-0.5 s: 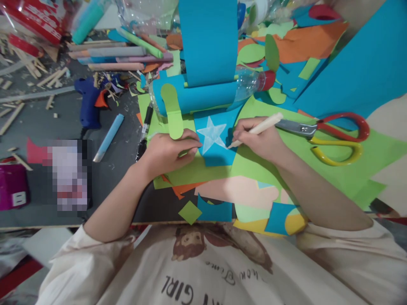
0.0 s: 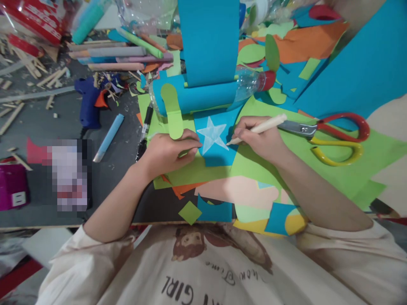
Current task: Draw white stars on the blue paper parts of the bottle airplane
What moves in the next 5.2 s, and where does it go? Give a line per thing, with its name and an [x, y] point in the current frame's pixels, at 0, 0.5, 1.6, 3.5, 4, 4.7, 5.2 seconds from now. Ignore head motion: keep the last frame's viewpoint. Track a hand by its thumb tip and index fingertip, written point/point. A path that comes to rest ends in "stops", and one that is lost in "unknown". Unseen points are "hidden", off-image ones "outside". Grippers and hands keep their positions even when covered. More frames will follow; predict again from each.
white marker pen: [259, 130] [270, 120] [275, 118] [334, 155] [250, 144] [278, 115] [278, 100]
bottle airplane with blue paper wings: hidden [208, 90] [187, 77] [236, 110] [220, 103] [213, 100] [217, 90]
right hand: [233, 134]/[241, 141] [253, 105]/[240, 126] [291, 110]/[253, 78] [295, 160]/[250, 128] [234, 138]/[219, 141] [244, 123]/[265, 86] [249, 113]/[272, 71]

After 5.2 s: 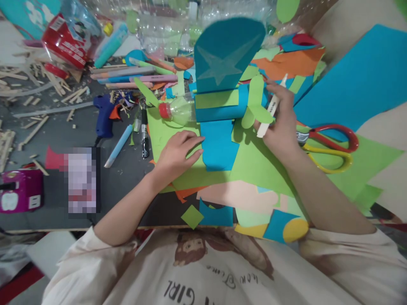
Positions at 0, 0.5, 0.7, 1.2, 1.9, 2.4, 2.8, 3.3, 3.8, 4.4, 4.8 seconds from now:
white marker pen: [270, 112] [240, 151] [241, 108] [259, 75] [267, 133] [241, 140] [233, 143] [230, 142] [230, 143] [244, 141] [253, 138]
left hand: [201, 149]/[205, 139] [208, 157]/[207, 133] [208, 158]/[207, 131] [207, 157]/[207, 130] [206, 142]/[202, 114] [204, 132]/[209, 109] [208, 135]/[209, 113] [206, 136]/[208, 112] [205, 138]/[207, 112] stops
right hand: [246, 123]/[263, 88] [216, 158]/[206, 139] [221, 121]/[198, 88] [228, 74]/[212, 81] [241, 131]/[233, 133] [220, 140]/[218, 141] [215, 145]/[213, 146] [213, 147]/[211, 145] [215, 145]/[212, 146] [225, 141]/[224, 144] [233, 139]/[235, 144]

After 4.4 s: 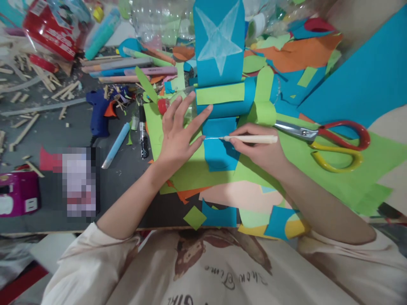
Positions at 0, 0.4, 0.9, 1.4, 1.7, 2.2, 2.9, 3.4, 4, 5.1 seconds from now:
white marker pen: [249, 139] [259, 137] [270, 137] [269, 140] [265, 141] [266, 141] [252, 157] [241, 167] [258, 151] [244, 140]
right hand: [229, 139]/[228, 142] [237, 137]/[239, 142] [247, 135]/[249, 142] [243, 137]/[242, 139] [240, 137]/[240, 140] [241, 137]/[241, 141] [230, 153]/[228, 159] [220, 165]/[216, 168] [233, 148]/[228, 148] [231, 141]/[226, 137]

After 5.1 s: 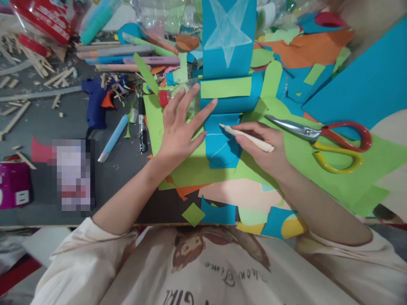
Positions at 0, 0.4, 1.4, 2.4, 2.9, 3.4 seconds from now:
white marker pen: [247, 137] [245, 142] [242, 157] [249, 137] [262, 140] [270, 143]
right hand: [234, 137]/[228, 134] [232, 141]/[225, 139] [226, 157]/[222, 161] [235, 134]/[230, 135] [247, 138]/[243, 145] [251, 139]/[252, 151]

